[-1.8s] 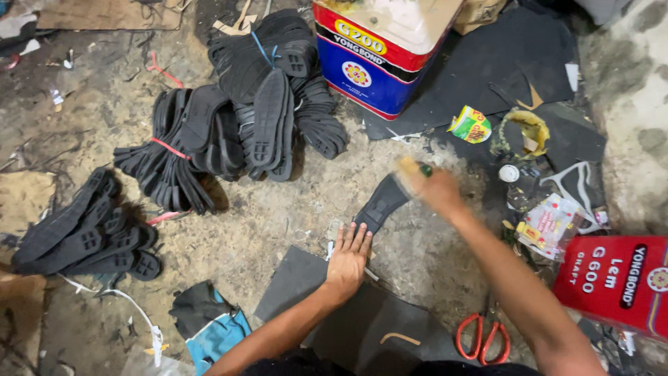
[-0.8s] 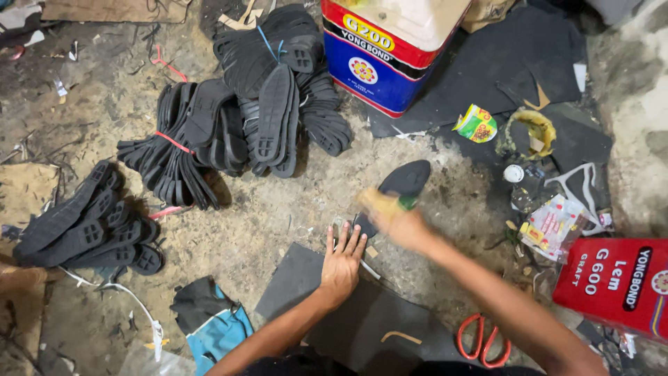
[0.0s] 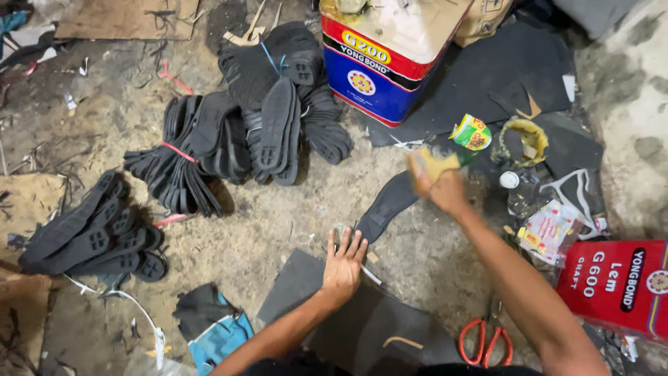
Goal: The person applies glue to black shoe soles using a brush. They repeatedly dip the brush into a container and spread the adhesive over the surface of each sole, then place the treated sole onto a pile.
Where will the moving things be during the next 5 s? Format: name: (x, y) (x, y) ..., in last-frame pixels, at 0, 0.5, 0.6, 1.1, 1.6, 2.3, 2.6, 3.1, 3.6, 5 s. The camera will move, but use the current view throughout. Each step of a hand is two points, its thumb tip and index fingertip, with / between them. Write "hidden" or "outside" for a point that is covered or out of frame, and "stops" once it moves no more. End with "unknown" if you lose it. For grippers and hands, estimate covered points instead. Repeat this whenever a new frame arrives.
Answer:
wooden brush with green handle tip: (438, 166) (462, 162) (453, 166) (474, 182) (429, 158) (443, 191) (460, 216) (453, 211) (443, 214) (407, 198)
black rubber shoe sole: (389, 203) (389, 203) (393, 203) (389, 201) (385, 201) (388, 198) (382, 207) (91, 208) (97, 228) (97, 228)
black rubber shoe sole: (277, 124) (277, 124) (277, 124) (277, 124) (277, 124) (277, 124) (277, 124) (277, 124) (281, 115) (390, 216)
left hand: (357, 263)/(364, 239) (357, 263)/(364, 240) (363, 258)/(366, 235) (360, 223)/(361, 210) (358, 262)/(360, 236) (366, 241)/(357, 215) (366, 222)/(364, 219) (173, 202)/(175, 198) (291, 143)/(265, 125) (373, 282)/(370, 261)
right hand: (423, 165)/(437, 170) (438, 170)/(454, 179) (440, 175)/(454, 181) (443, 178)/(445, 180) (412, 177)/(412, 167) (423, 190)/(430, 197) (431, 212)/(433, 220) (427, 210)/(430, 212) (428, 222)/(440, 227) (397, 211)/(396, 199)

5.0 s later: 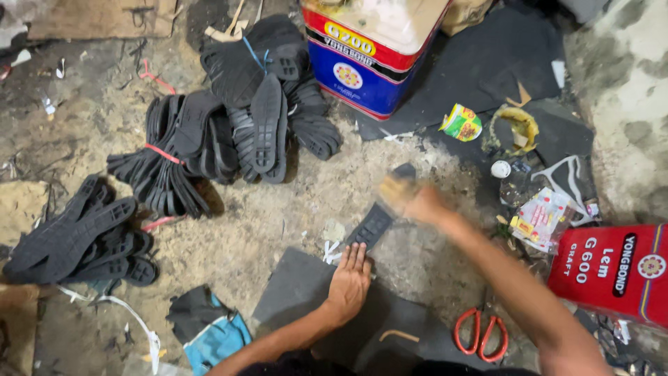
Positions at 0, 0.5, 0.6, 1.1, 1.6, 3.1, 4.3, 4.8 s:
wooden brush with green handle tip: (399, 191) (412, 170) (424, 148) (445, 152) (490, 198) (380, 210) (492, 180) (504, 179)
black rubber shoe sole: (380, 213) (380, 213) (380, 213) (388, 202) (408, 191) (381, 195) (383, 199) (134, 111)
left hand: (368, 277)/(364, 256) (369, 277)/(364, 257) (368, 276)/(363, 256) (372, 247)/(368, 236) (410, 187)/(401, 180) (367, 263)/(365, 241) (360, 242)/(374, 209) (253, 194)/(228, 168)
right hand: (390, 205)/(387, 193) (399, 184)/(401, 174) (411, 167)/(420, 163) (426, 155)/(438, 157) (467, 189)/(465, 190) (383, 203)/(386, 187) (477, 174)/(476, 172) (486, 171)/(485, 169)

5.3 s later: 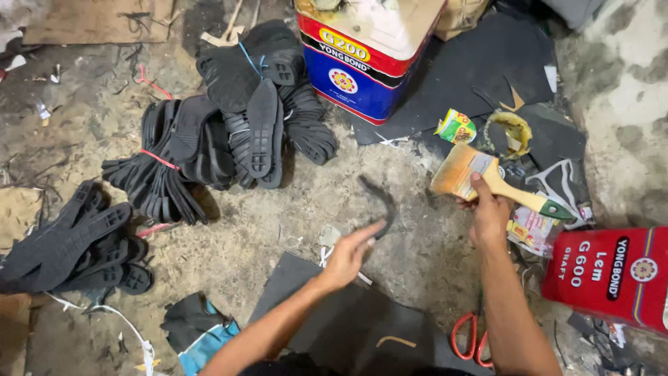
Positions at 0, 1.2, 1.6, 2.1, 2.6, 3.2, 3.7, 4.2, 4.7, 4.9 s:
wooden brush with green handle tip: (493, 182) (436, 173) (458, 179) (413, 160) (414, 165) (370, 214) (398, 174) (457, 169) (425, 166) (415, 158)
left hand: (362, 245)/(371, 227) (369, 232)/(369, 207) (353, 246)/(355, 227) (355, 259)/(359, 233) (354, 259)/(359, 232) (348, 265)/(353, 239) (351, 261)/(353, 238) (359, 247)/(358, 229) (365, 243)/(365, 216) (366, 241)/(363, 209)
right hand: (475, 177)/(474, 175) (417, 176)/(421, 174) (437, 173)/(444, 172) (398, 181)/(403, 176) (413, 164)/(421, 155) (372, 208)/(377, 198) (385, 188)/(395, 183) (438, 172)/(445, 161) (409, 175)/(420, 170) (398, 167)/(410, 163)

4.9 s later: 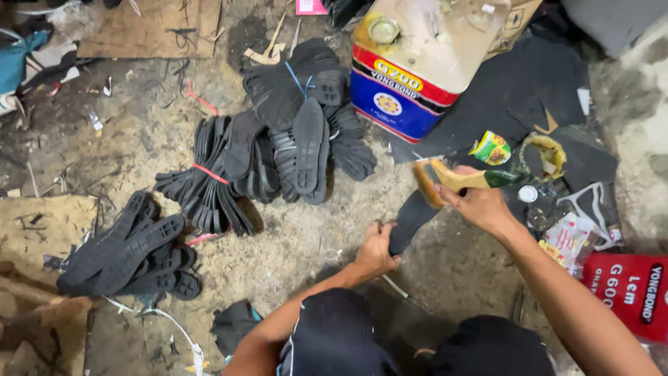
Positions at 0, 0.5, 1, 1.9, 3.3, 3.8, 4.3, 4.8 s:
wooden brush with green handle tip: (455, 182) (474, 132) (428, 198) (469, 227) (489, 216) (500, 235) (456, 191) (458, 178)
black rubber shoe sole: (412, 217) (273, 187) (128, 240) stops
black rubber shoe sole: (308, 144) (308, 144) (309, 139) (420, 215) (421, 218) (438, 206) (411, 218) (411, 218)
left hand: (399, 255)/(397, 224) (239, 267)/(251, 252) (319, 182)/(303, 164) (402, 265)/(402, 245) (432, 213)/(418, 189) (417, 229)/(409, 215) (387, 272)/(388, 251) (388, 270)/(389, 250)
right hand: (439, 189)/(450, 185) (449, 151)/(456, 148) (430, 211)/(436, 202) (440, 231)/(446, 234) (470, 204)/(472, 215) (483, 226)/(481, 235) (436, 205)/(439, 189) (437, 193)/(440, 190)

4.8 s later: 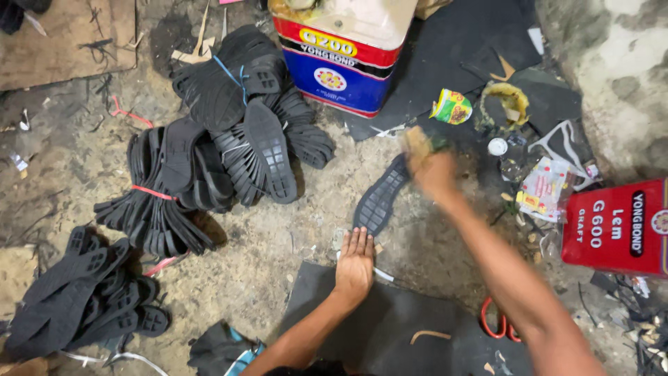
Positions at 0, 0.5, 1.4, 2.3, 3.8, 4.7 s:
wooden brush with green handle tip: (422, 144) (453, 164) (512, 189) (509, 192) (390, 201) (434, 136)
black rubber shoe sole: (382, 195) (388, 190) (377, 230) (414, 222) (389, 189) (389, 189)
left hand: (370, 256)/(367, 235) (373, 231)/(358, 205) (370, 242)/(373, 224) (376, 246)/(383, 230) (365, 248)/(363, 226) (366, 251)/(364, 227)
right hand: (403, 164)/(407, 161) (440, 158)/(447, 162) (490, 177)/(491, 172) (486, 182)/(488, 178) (395, 204)/(398, 198) (422, 146)/(435, 152)

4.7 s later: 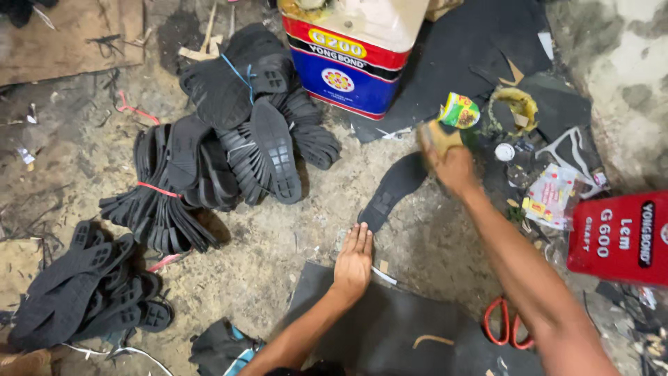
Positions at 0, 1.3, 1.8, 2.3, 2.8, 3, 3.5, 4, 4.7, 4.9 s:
wooden brush with green handle tip: (440, 139) (471, 175) (468, 180) (448, 183) (449, 192) (425, 199) (384, 229) (411, 185) (467, 167) (467, 198)
black rubber shoe sole: (394, 190) (394, 184) (217, 210) (82, 281) stops
black rubber shoe sole: (276, 150) (276, 150) (276, 150) (276, 150) (402, 192) (398, 198) (398, 198) (398, 198) (409, 184) (411, 189)
left hand: (368, 252)/(367, 228) (380, 234)/(373, 208) (208, 251)/(217, 242) (288, 193)/(257, 174) (382, 230)/(381, 204) (380, 252)/(373, 228) (373, 258)/(371, 232) (373, 259)/(372, 235) (400, 208)/(392, 195) (419, 192)/(404, 162)
right hand: (428, 149)/(440, 155) (449, 169)/(449, 169) (447, 175)/(444, 173) (426, 179)/(426, 177) (433, 197)/(447, 201) (409, 209)/(410, 199) (397, 205)/(397, 193) (409, 198)/(408, 186) (448, 162)/(455, 160) (446, 193)/(451, 193)

